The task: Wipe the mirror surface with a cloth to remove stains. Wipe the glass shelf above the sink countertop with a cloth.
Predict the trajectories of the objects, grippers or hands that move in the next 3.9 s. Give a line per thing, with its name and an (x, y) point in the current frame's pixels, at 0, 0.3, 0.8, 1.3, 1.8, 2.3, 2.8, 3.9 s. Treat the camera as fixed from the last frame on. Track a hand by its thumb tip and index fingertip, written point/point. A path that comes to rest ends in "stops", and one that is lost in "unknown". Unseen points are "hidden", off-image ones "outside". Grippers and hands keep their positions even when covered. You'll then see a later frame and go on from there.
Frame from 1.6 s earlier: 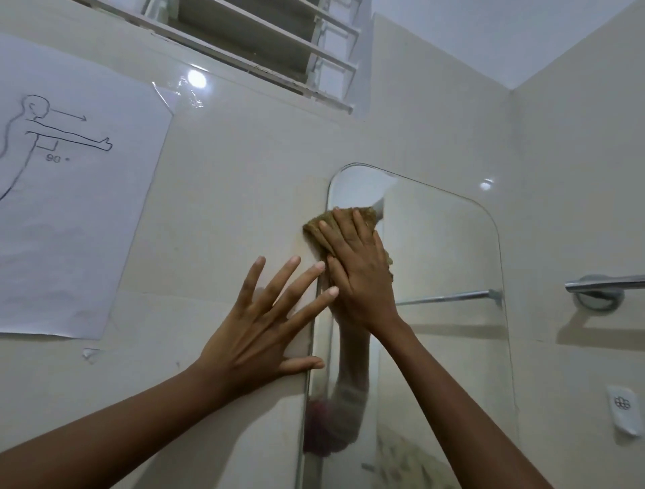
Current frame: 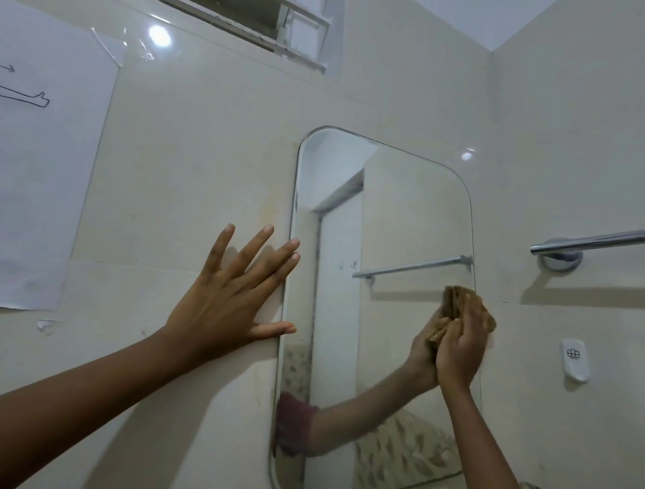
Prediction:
olive-brown cloth: (464, 313) (412, 340) (440, 371) (467, 401) (402, 161) (472, 369) (306, 374) outside
left hand: (290, 321)/(287, 252) (283, 294)/(291, 251) (284, 299)/(288, 249) (284, 302)/(287, 248) (284, 306)/(289, 251) (288, 303)/(296, 247) (288, 306)/(297, 252) outside
right hand: (460, 321)/(466, 296) (392, 344)/(412, 323) unknown

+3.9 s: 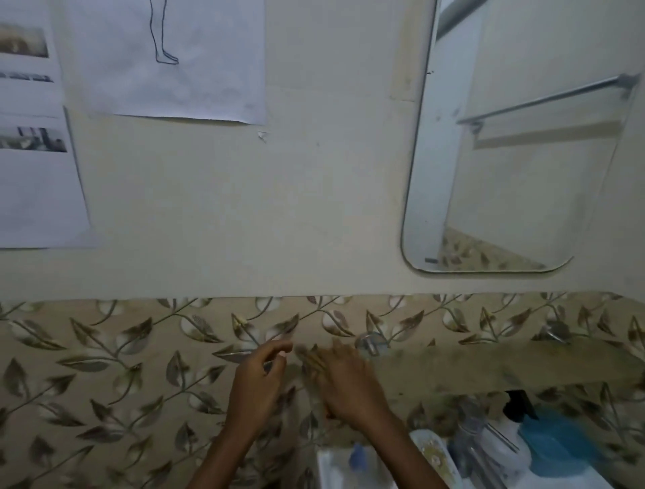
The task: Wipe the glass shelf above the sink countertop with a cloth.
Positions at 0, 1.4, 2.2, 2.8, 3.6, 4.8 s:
olive-brown cloth: (321, 365) (397, 372) (460, 365) (497, 361) (580, 358) (620, 350)
left hand: (284, 350)/(297, 343) (337, 359)/(345, 345) (370, 364)/(372, 354) (370, 363)/(366, 354) (438, 376)/(439, 367) (450, 369)/(467, 354)
right hand: (312, 362)/(312, 340) (377, 368)/(365, 342) (420, 353)/(419, 332) (450, 354)/(436, 335) (538, 346)/(525, 337) (582, 343)/(583, 341)

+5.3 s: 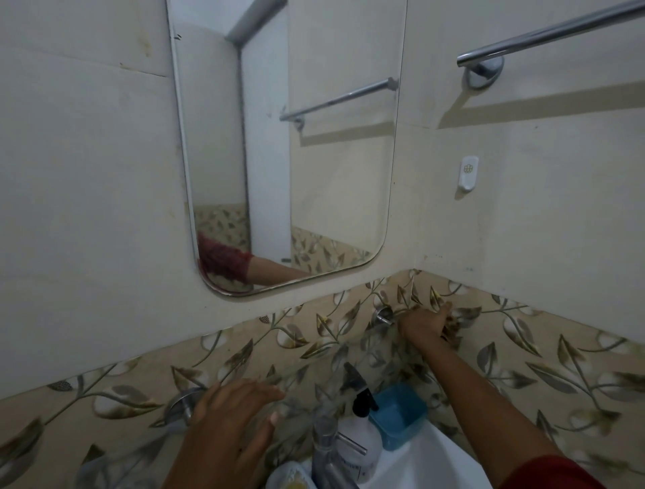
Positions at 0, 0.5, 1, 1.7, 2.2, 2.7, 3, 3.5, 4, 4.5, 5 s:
olive-brown cloth: (435, 321) (431, 340) (389, 344) (354, 357) (284, 397) (174, 463) outside outside outside (435, 471) (418, 416)
left hand: (276, 418)/(291, 396) (282, 414)/(298, 398) (270, 429)/(286, 412) (182, 441)/(204, 418) (107, 457)/(128, 430) (53, 478)/(78, 454) (24, 484)/(54, 446) outside (380, 461)/(401, 464) (418, 456)/(423, 454) (406, 410)/(408, 407)
right hand: (410, 321)/(411, 327) (403, 348)/(402, 351) (355, 337)/(350, 336) (312, 361)/(319, 346) (243, 406)/(246, 380) (95, 477)/(108, 450) outside outside (400, 449)/(397, 430) (449, 461)/(448, 442) (424, 394)/(416, 385)

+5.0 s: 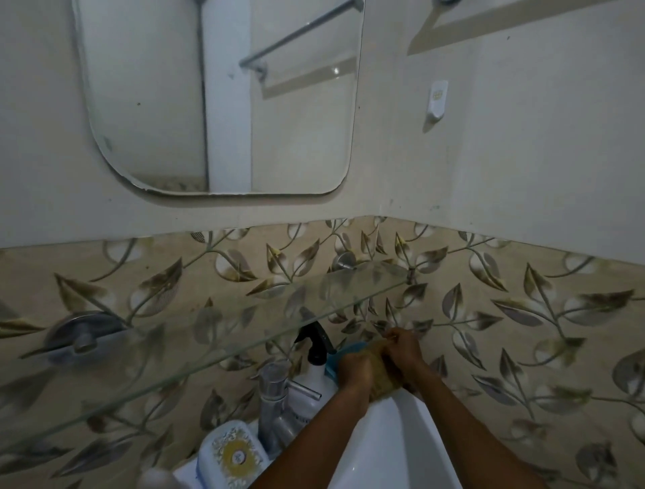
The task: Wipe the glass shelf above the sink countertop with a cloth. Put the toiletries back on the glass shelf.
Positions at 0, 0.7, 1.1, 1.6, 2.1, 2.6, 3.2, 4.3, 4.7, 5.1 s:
pale pink squeeze tube: (159, 480) (159, 480) outside outside outside (198, 332) (118, 301) (115, 307) stops
white and blue soap box: (234, 459) (234, 459) (234, 459) (234, 459) (234, 459) (234, 459) (234, 459) (234, 459) (232, 464) (272, 477)
left hand: (367, 358)/(370, 358) (364, 424)/(373, 397) outside/(150, 469) outside outside outside outside outside/(172, 473) outside/(182, 488) outside/(174, 471)
right hand: (387, 347)/(379, 339) (409, 404)/(402, 398) (265, 469)/(247, 466) outside/(188, 465) outside (182, 339)/(186, 323) (88, 306)/(122, 286) outside/(262, 464) outside/(269, 440) outside/(312, 439)

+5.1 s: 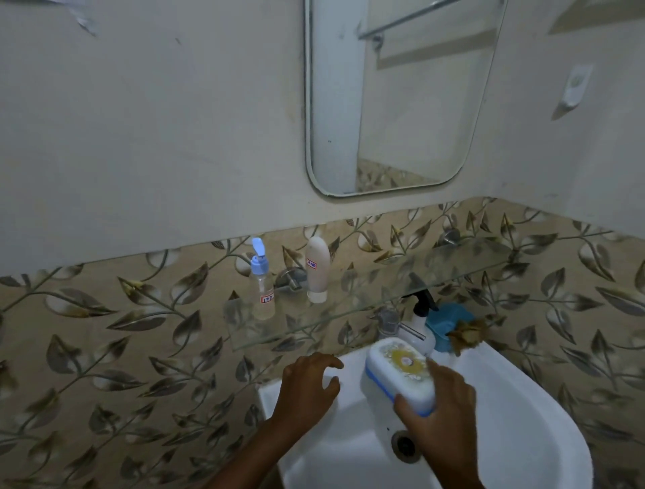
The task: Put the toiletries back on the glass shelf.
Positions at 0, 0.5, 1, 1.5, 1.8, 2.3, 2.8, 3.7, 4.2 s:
white and blue soap box: (401, 374) (383, 270) (364, 273) stops
white spray bottle with black trigger: (417, 327) (417, 327) (417, 327) (417, 327) (418, 331) (419, 331) (481, 344) (497, 212) (492, 215)
left hand: (337, 372)/(342, 360) (351, 359)/(357, 343) (352, 352)/(360, 338) (378, 338)/(384, 331) (393, 326)/(401, 321) (390, 327)/(398, 327) (441, 335)/(454, 330) (451, 239)/(462, 235) (451, 230)/(462, 226)
right hand: (395, 399)/(426, 360) (379, 286)/(408, 259) (360, 284)/(389, 262) (460, 313)/(457, 314) (416, 312)/(427, 307) (420, 308)/(422, 312) (489, 316)/(495, 321) (500, 172)/(504, 179) (505, 176)/(507, 172)

